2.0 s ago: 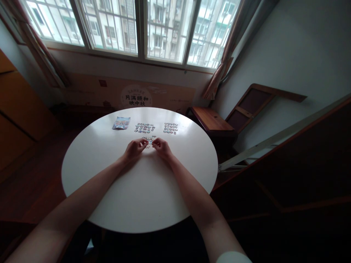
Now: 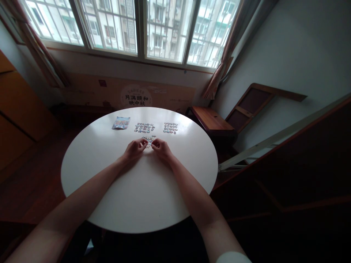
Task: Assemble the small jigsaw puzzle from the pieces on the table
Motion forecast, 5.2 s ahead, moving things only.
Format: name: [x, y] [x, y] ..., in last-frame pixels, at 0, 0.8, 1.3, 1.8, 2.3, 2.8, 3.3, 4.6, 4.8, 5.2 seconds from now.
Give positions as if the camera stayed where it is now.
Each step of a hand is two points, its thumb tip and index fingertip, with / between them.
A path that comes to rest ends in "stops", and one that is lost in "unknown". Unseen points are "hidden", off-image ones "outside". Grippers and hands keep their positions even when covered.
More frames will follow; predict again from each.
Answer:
small jigsaw puzzle piece: [150, 143] [150, 143] [150, 143] [150, 143] [150, 143] [150, 143] [150, 143] [177, 138] [176, 137] [177, 135]
right hand: [152, 145]/[151, 146] [152, 146]/[151, 146] [152, 146]/[151, 146] [152, 146]/[151, 146] [152, 146]/[151, 146] [152, 146]/[151, 146] [152, 146]/[151, 146] [174, 141]/[176, 140] [172, 139]/[179, 137] [172, 136]/[180, 132]

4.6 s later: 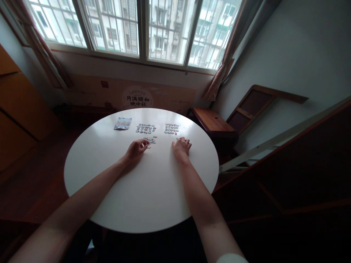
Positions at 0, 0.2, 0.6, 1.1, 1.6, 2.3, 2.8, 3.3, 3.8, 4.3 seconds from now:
right hand: [175, 142]/[177, 141] [173, 140]/[180, 138] [173, 137]/[181, 133] [172, 138]/[180, 134] [172, 137]/[180, 132] [151, 144]/[153, 139] [149, 146]/[152, 142] [157, 139]/[155, 145] [155, 139]/[154, 145] [154, 145]/[153, 144]

